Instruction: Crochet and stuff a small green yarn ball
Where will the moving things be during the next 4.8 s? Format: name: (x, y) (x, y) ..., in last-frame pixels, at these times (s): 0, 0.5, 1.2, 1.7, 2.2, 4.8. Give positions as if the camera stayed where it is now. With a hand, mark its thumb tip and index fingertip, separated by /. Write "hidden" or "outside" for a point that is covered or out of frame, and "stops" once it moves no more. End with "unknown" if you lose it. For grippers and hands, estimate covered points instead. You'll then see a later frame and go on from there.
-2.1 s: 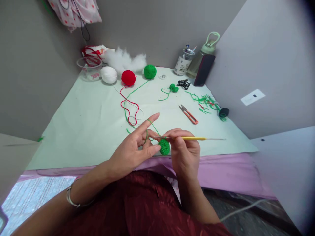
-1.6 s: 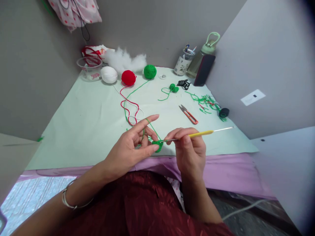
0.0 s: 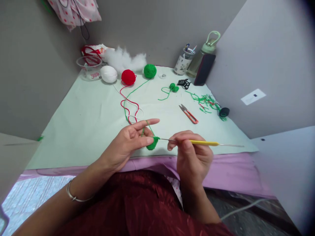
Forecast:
yellow-handled crochet hook: (201, 143) (172, 170) (187, 135) (195, 137) (166, 79) hidden
small green crocheted ball: (152, 143) (154, 138) (158, 141) (161, 143) (153, 94) (243, 77)
loose green yarn strand: (149, 126) (149, 125) (142, 143) (143, 146) (141, 109) (69, 71)
left hand: (157, 138)/(158, 121) (162, 140)/(158, 119) (162, 146)/(156, 129) (163, 147)/(163, 138) (154, 86)/(153, 98) (79, 65)/(82, 67)
right hand: (182, 140)/(176, 140) (159, 145)/(155, 140) (175, 138)/(168, 141) (179, 139)/(174, 140) (155, 81)/(151, 81) (249, 60)/(235, 72)

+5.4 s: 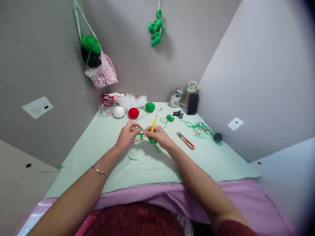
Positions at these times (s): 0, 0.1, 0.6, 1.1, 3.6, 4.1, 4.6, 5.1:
yellow-handled crochet hook: (154, 125) (158, 122) (165, 120) (137, 152) (139, 152) stops
small green crocheted ball: (153, 140) (156, 137) (163, 131) hidden (154, 135) stops
loose green yarn strand: (141, 136) (144, 130) (149, 123) hidden (123, 129) stops
left hand: (144, 130)/(141, 129) (143, 129)/(141, 131) (130, 121)/(130, 124) (121, 120)/(120, 114) (126, 95)/(126, 94) (131, 95)/(131, 95) (132, 95)/(132, 92) (125, 77)/(124, 81)
right hand: (142, 133)/(146, 134) (147, 127)/(151, 130) (155, 120)/(155, 124) (143, 143)/(142, 146) unknown

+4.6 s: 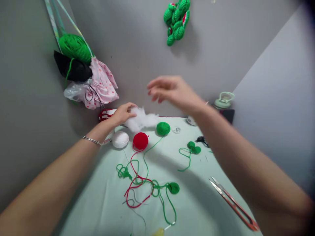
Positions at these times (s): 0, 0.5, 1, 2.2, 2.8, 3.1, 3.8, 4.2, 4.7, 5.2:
small green crocheted ball: (173, 188) (173, 188) (173, 188) hidden (173, 189) (169, 186) (166, 181) (160, 179) (162, 184) (163, 181)
tuft of white stuffing: hidden (127, 98) (136, 114) (127, 148) (164, 222) (158, 219) (151, 207) (147, 201) (151, 207) (160, 213)
left hand: (137, 116)/(137, 109) (126, 94)/(124, 99) (138, 117)/(135, 115) (142, 141)/(139, 141) outside/(173, 220) (181, 226)/(172, 231) unknown
right hand: (149, 94)/(147, 89) (141, 117)/(143, 115) (142, 120)/(141, 116) (172, 192)/(159, 187) (189, 215)/(186, 198) (191, 200)/(185, 180) (173, 219)/(168, 197) (188, 228)/(190, 229) (175, 214)/(177, 214) (168, 207)/(172, 211)

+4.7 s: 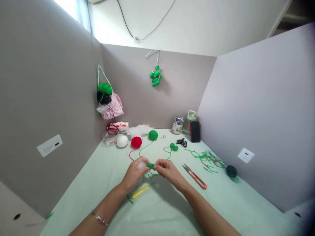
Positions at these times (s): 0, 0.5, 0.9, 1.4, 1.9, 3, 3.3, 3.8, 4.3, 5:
tuft of white stuffing: (142, 165) (147, 170) (152, 173) (151, 174) (149, 176) (149, 176) (145, 182) (152, 175) stops
left hand: (152, 166)/(149, 163) (150, 166)/(150, 157) (152, 164)/(149, 162) (152, 167)/(149, 162) (151, 165)/(148, 167) (152, 167)/(149, 163) (147, 161)/(147, 162) (152, 165)/(150, 165) (148, 161)/(147, 162) (150, 169)/(146, 167)
right hand: (154, 166)/(156, 170) (152, 169)/(154, 172) (153, 165)/(155, 170) (153, 166)/(152, 169) (152, 169)/(151, 172) (152, 168)/(153, 171) (150, 176)/(150, 174) (153, 167)/(156, 170) (150, 174)/(151, 173) (153, 173)/(153, 173)

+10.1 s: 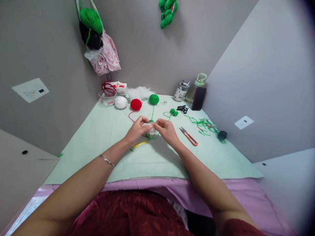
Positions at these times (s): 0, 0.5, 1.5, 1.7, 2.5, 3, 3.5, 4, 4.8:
right hand: (152, 124)/(157, 129) (149, 125)/(153, 132) (153, 125)/(155, 130) (151, 131)/(150, 132) (147, 132)/(149, 132) (154, 124)/(158, 129) (147, 131)/(152, 132) (150, 127)/(152, 130) (149, 127)/(150, 131)

